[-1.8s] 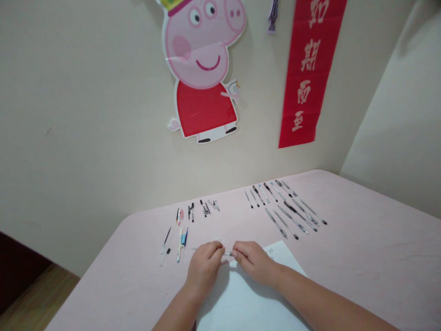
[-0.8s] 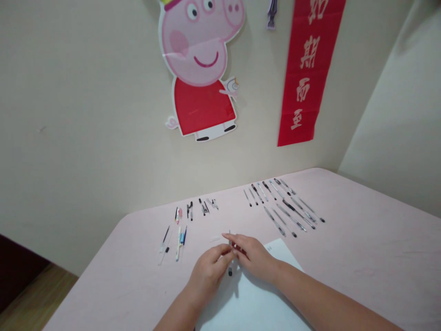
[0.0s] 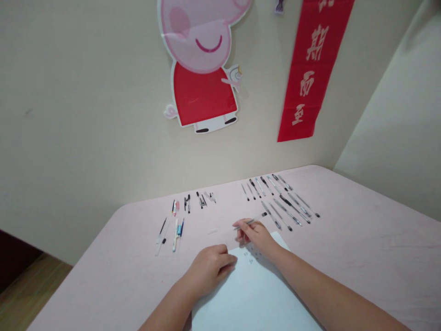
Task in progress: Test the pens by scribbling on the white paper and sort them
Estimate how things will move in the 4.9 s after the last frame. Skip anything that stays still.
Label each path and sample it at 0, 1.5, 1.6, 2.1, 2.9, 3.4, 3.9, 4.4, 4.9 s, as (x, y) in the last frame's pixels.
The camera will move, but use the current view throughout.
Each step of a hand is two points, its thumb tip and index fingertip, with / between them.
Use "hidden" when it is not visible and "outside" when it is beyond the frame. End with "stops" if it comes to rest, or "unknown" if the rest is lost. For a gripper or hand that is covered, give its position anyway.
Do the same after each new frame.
clear pen with black end: (250, 222) (251, 239) (251, 238) (252, 238) (251, 238) (254, 231) (255, 233) (257, 228) (250, 233)
clear pen cap: (213, 231) (213, 231) (213, 231) (213, 231) (213, 231) (213, 231) (214, 232) (216, 239) (218, 239)
left hand: (232, 265)/(237, 265) (233, 268)/(235, 267) (233, 268)/(236, 267) (233, 268)/(236, 267) (233, 268)/(234, 269) (228, 259)/(231, 261) (215, 242)/(220, 237) (213, 244)/(218, 244) (219, 245)/(220, 237)
right hand: (238, 221)/(233, 228) (244, 252)/(241, 255) (245, 252)/(242, 255) (245, 251)/(243, 253) (246, 251)/(244, 253) (244, 246)/(243, 246) (242, 243)/(240, 244) (243, 228)/(243, 230) (241, 233)/(239, 236)

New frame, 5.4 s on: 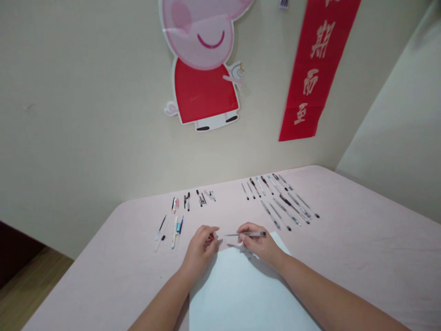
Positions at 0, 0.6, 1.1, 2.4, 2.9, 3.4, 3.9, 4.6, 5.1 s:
clear pen with black end: (246, 234) (241, 244) (237, 242) (240, 225) (234, 204) (236, 195) stops
clear pen cap: (218, 236) (214, 233) (214, 236) (236, 214) (231, 198) (235, 190) (236, 187) stops
left hand: (218, 239)/(220, 232) (212, 230)/(212, 231) (214, 233)/(213, 233) (223, 240)/(223, 242) (221, 243)/(224, 246) (221, 243)/(224, 247) (221, 244)/(224, 247) (225, 252)/(231, 248) (223, 251)/(229, 247)
right hand: (238, 237)/(237, 237) (241, 250)/(230, 242) (237, 247)/(231, 243) (237, 236)/(232, 219) (237, 211)/(237, 211) (239, 203)/(236, 198) (240, 198)/(237, 195) (240, 228)/(238, 229) (237, 226)/(235, 227)

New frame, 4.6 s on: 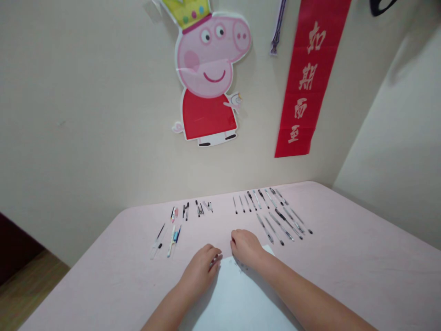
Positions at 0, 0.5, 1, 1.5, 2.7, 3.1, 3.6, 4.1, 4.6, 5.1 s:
black ink refill: hidden hidden hidden (208, 204) (214, 228) (214, 227) (216, 226) stops
clear pen barrel: (210, 207) (210, 207) (210, 206) (207, 206) (212, 235) (212, 235) (216, 235) (217, 232) (203, 236) (203, 239)
left hand: (217, 262)/(224, 259) (216, 262)/(222, 258) (215, 258)/(220, 256) (215, 257)/(220, 254) (200, 246)/(204, 237) (200, 242)/(204, 234) (211, 238)/(217, 233) (211, 236)/(215, 238) (201, 237)/(204, 237) (201, 240)/(203, 240)
right hand: (234, 240)/(233, 241) (232, 238)/(230, 239) (211, 210)/(210, 201) (206, 206)/(205, 206) (219, 236)/(212, 235) (223, 235)/(215, 232) (224, 231)/(215, 234) (224, 230)/(216, 231) (223, 232)/(216, 233) (221, 232)/(217, 234)

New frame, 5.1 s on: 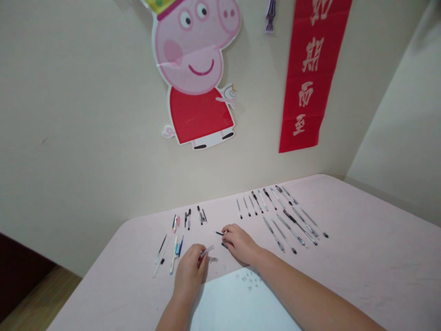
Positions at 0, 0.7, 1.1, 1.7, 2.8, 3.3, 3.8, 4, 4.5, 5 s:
right hand: (226, 242)/(221, 244) (223, 250)/(212, 244) (223, 252)/(211, 244) (218, 253)/(213, 246) (224, 247)/(221, 249) (220, 247)/(222, 253) (220, 246)/(221, 251) (222, 247)/(223, 252) (224, 245)/(220, 248) (221, 242)/(217, 243)

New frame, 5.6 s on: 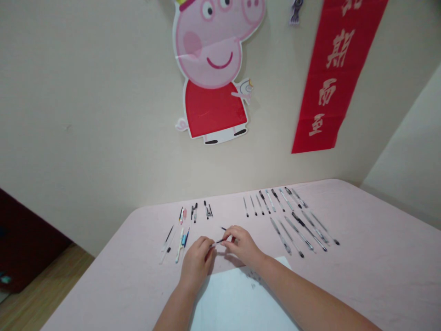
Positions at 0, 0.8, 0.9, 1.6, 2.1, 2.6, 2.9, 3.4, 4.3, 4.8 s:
black ink refill: (226, 230) (228, 231) (228, 231) (233, 229) (228, 236) (230, 236) (230, 231) (221, 237) (211, 230) (200, 225)
clear pen barrel: (215, 243) (212, 243) (212, 243) (210, 241) (207, 240) (207, 240) (208, 240) (210, 241) (203, 241) (202, 238)
left hand: (213, 248)/(216, 247) (208, 247)/(212, 247) (209, 247)/(212, 247) (207, 245)/(210, 244) (203, 244)/(206, 242) (203, 245)/(206, 242) (203, 245)/(207, 243) (206, 245)/(210, 245) (206, 242)/(207, 240) (204, 240)/(204, 235)
right hand: (221, 243)/(224, 242) (238, 233)/(234, 232) (237, 234)/(233, 232) (241, 233)/(238, 234) (240, 240)/(233, 239) (239, 234)/(235, 235) (238, 230)/(235, 231) (229, 234)/(229, 234) (227, 240)/(227, 240) (218, 259)/(220, 261)

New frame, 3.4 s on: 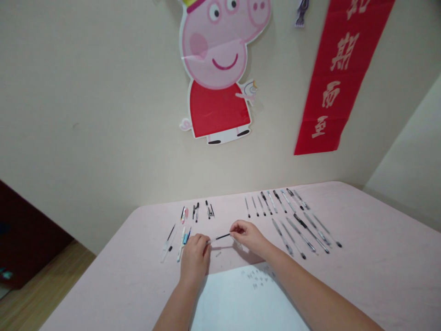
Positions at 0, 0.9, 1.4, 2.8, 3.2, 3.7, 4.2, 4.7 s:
black ink refill: (223, 236) (213, 230) (203, 224) (223, 234) (224, 234) (224, 236) (222, 233) (216, 231)
small clear pen tip: (218, 254) (218, 254) hidden (234, 221) (232, 223) (230, 227) (232, 222) hidden
left hand: (208, 245)/(212, 244) (208, 241)/(209, 240) (206, 239)/(206, 235) (216, 247)/(218, 245) (216, 248)/(218, 246) (217, 248)/(219, 246) (215, 246)/(217, 244) (207, 243)/(209, 240)
right hand: (231, 234)/(231, 233) (229, 240)/(229, 240) (220, 258)/(222, 261) (235, 220)/(236, 219) (233, 222)/(234, 220) (230, 226)/(230, 225) (234, 223)/(232, 222) (235, 242)/(238, 241)

